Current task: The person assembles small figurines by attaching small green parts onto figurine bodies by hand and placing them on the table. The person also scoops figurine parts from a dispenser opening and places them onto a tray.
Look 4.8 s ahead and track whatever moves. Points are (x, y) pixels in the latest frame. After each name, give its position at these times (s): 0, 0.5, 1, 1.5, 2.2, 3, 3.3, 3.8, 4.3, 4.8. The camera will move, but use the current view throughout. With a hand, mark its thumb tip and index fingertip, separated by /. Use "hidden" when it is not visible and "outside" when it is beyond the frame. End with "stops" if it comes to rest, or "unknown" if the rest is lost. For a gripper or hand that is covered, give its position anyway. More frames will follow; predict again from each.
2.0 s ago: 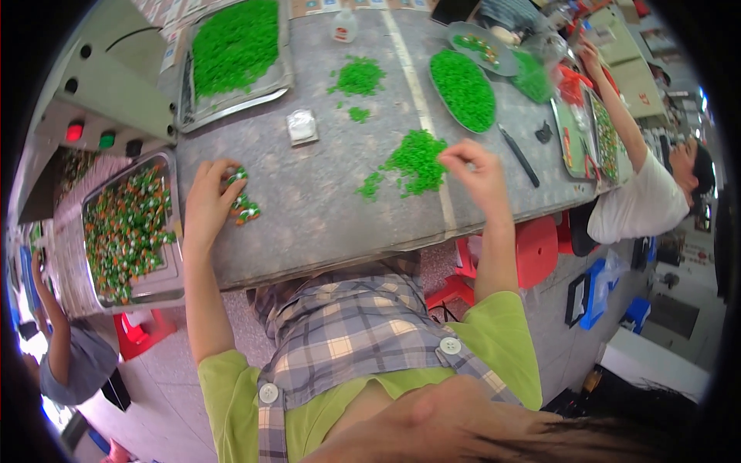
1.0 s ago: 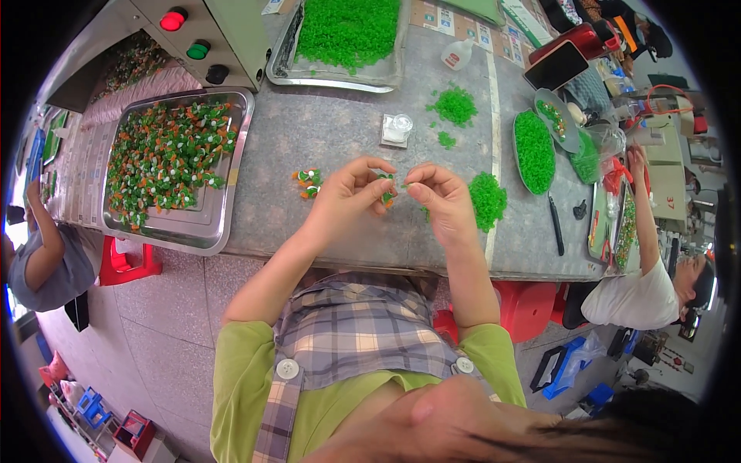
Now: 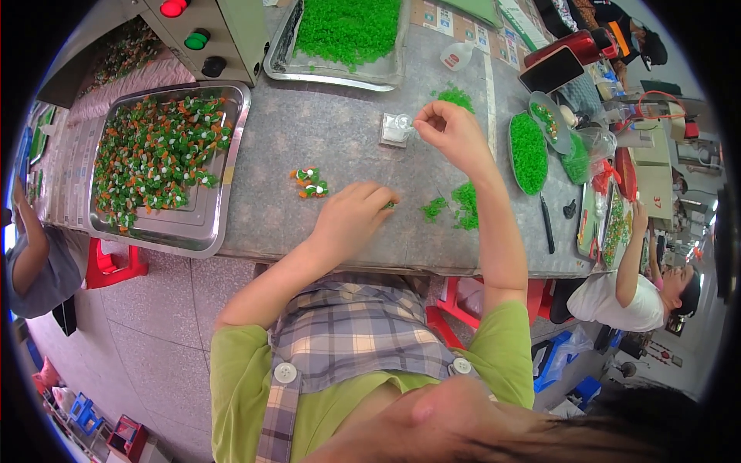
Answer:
green, orange and white figurine: (391, 204) (377, 179) (382, 182) (384, 206) (385, 183) (387, 203) (388, 203) (391, 209) (396, 207) (381, 199)
left hand: (392, 210)/(392, 197) (372, 169)/(381, 170) (381, 175)/(383, 156) (378, 211)/(378, 200) (386, 190)/(380, 173) (395, 222)/(395, 187) (393, 223)/(394, 187) (397, 228)/(399, 190) (400, 229)/(404, 186) (385, 191)/(390, 171)
right hand: (419, 125)/(422, 125) (420, 126)/(425, 126) (413, 177)/(413, 174) (419, 127)/(424, 126) (411, 177)/(409, 171) (401, 203)/(401, 200) (399, 202)/(400, 202) (400, 208)/(405, 206) (421, 198)/(420, 196) (396, 204)/(396, 198)

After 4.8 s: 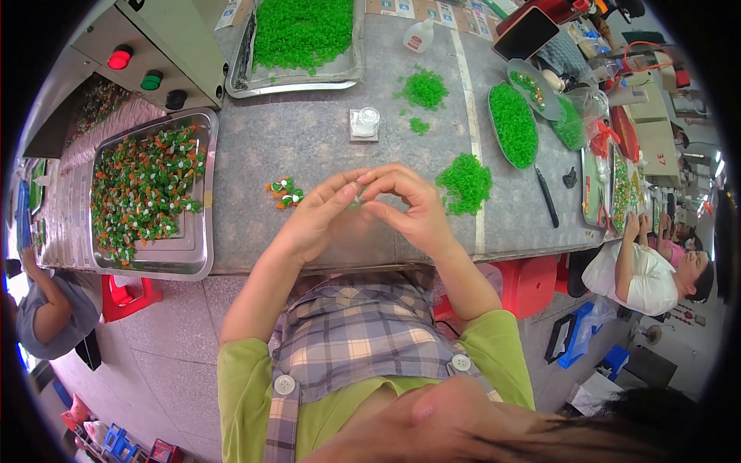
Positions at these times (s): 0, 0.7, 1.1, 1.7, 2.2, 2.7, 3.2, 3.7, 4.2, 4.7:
green, orange and white figurine: (357, 198) (366, 194) (374, 205) (353, 181) (340, 188) (357, 189) (361, 192) (363, 194) (272, 158) hidden
left hand: (359, 190)/(366, 167) (360, 183)/(368, 182) (372, 196)/(374, 199) (353, 181)/(358, 168) (341, 177)/(345, 162) (364, 206)/(355, 164) (370, 210)/(360, 170) (373, 210)/(363, 169) (286, 167)/(266, 137) (146, 164)/(124, 153)
right hand: (371, 201)/(370, 195) (400, 130)/(406, 125) (385, 197)/(390, 192) (394, 121)/(395, 123) (386, 115)/(388, 120) (378, 182)/(379, 180) (373, 192)/(376, 189) (375, 189)/(378, 191) (433, 164)/(431, 158) (412, 200)/(415, 195)

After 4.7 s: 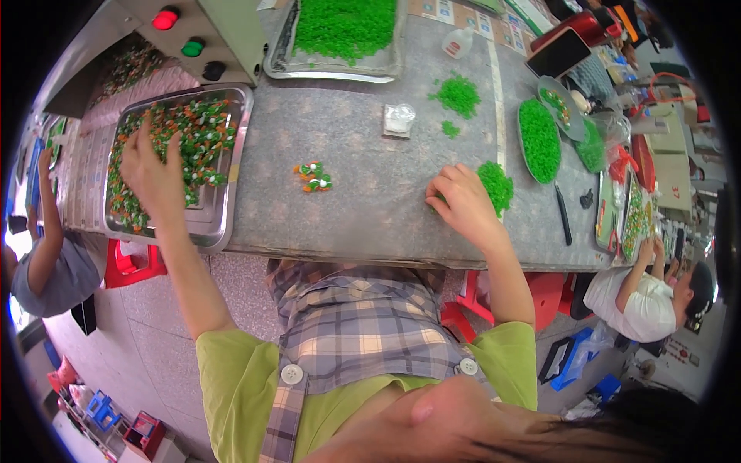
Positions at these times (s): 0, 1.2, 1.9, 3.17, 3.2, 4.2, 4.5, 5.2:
green, orange and white figurine: (317, 183) (343, 180) (393, 202) (369, 163) (368, 164) (389, 189) (394, 193) (398, 200)
left hand: (171, 131)/(150, 117) (354, 188)/(348, 173) (390, 189)/(392, 198) (364, 172)/(371, 153) (365, 171)/(372, 152) (396, 207)/(388, 173) (401, 212)/(392, 177) (403, 219)/(399, 188)
right hand: (434, 200)/(438, 196) (413, 191)/(414, 184) (404, 195)/(404, 186) (424, 117)/(428, 114) (424, 118)/(428, 114) (402, 190)/(404, 188) (405, 195)/(408, 191) (410, 202)/(414, 201)

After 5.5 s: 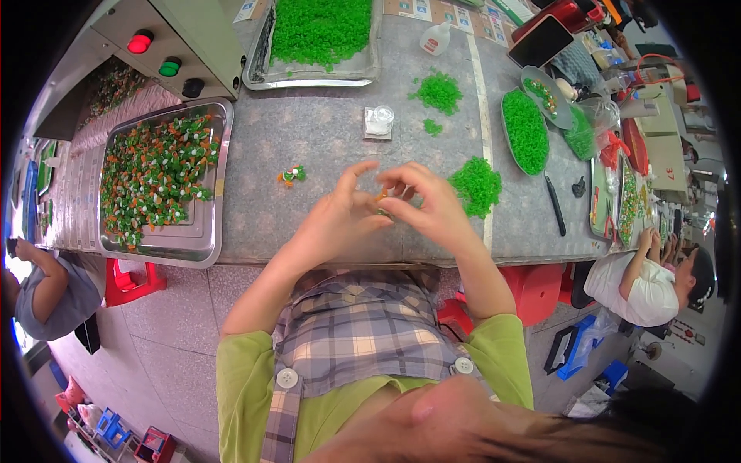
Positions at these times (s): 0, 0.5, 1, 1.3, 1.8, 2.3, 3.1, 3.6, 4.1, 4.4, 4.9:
green, orange and white figurine: (383, 201) (367, 189) (355, 183) (379, 203) (380, 203) (357, 191) (364, 185) (371, 190) (375, 193) (373, 196) hidden
left hand: (385, 220)/(375, 165) (364, 182)/(372, 162) (353, 175)/(358, 169) (382, 191)/(388, 192) (383, 204)/(379, 202) (355, 178)/(367, 170) (372, 204)/(363, 164) (380, 210)/(371, 171) (385, 214)/(376, 174) (383, 216)/(377, 178) (147, 162)/(127, 152)
right hand: (385, 201)/(385, 184) (385, 183)/(383, 171) (428, 120)/(436, 117) (401, 187)/(408, 178) (395, 203)/(399, 195) (408, 117)/(409, 120) (392, 169)/(393, 168) (385, 188)/(387, 186) (388, 191)/(389, 189) (385, 193)/(387, 193) (451, 184)/(453, 182)

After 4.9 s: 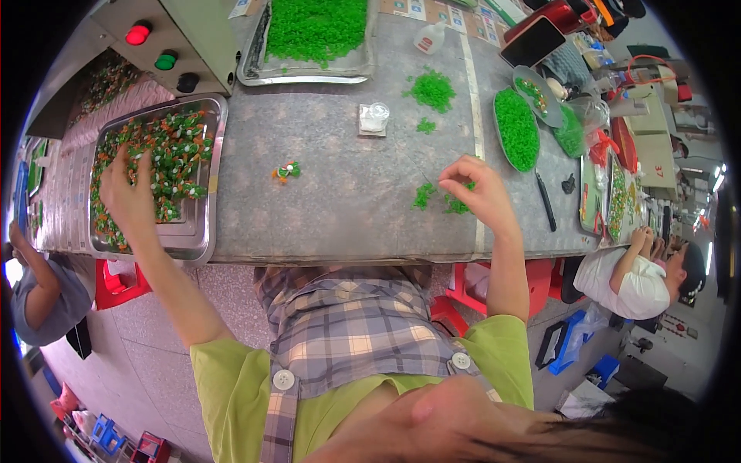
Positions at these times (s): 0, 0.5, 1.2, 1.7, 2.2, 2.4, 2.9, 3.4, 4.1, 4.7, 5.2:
green, orange and white figurine: (286, 171) (286, 171) (361, 180) (375, 191) (357, 165) (345, 162) (356, 169) (374, 177) (368, 176) (353, 182) (364, 165)
left hand: (144, 153)/(124, 143) (275, 155)/(274, 142) (363, 188)/(364, 176) (384, 196)/(384, 188) (367, 173)/(367, 157) (354, 174)/(356, 145) (364, 187)/(360, 152) (372, 189)/(363, 145) (371, 185)/(371, 160) (354, 189)/(358, 172) (367, 174)/(368, 151)
right hand: (447, 182)/(449, 180) (428, 190)/(431, 187) (431, 177)/(435, 176) (399, 191)/(397, 179) (408, 118)/(408, 117) (402, 111)/(406, 107) (397, 142)/(398, 140) (386, 171)/(384, 172) (412, 188)/(406, 193) (398, 113)/(404, 111) (389, 163)/(386, 163)

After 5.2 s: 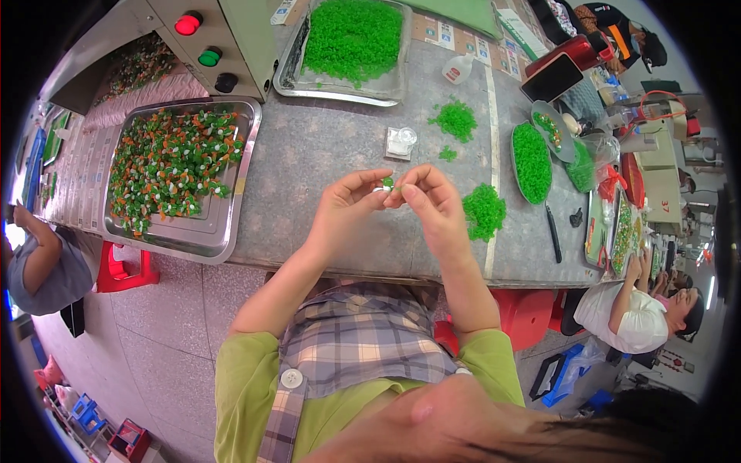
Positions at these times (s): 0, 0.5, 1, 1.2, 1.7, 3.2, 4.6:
green, orange and white figurine: (387, 185) (396, 207) (395, 206) (396, 202) hidden (380, 198) (393, 212)
left hand: (386, 194)/(388, 171) (397, 219)/(401, 186) (395, 221)/(402, 188) (391, 211)/(392, 179) (391, 199)/(392, 179) (391, 217)/(385, 181) (401, 232)/(395, 198)
right hand: (410, 185)/(407, 184) (433, 187)/(427, 188) (431, 199)/(424, 198) (421, 195)/(416, 198) (408, 205)/(405, 200) (417, 187)/(415, 188) (404, 211)/(406, 211)

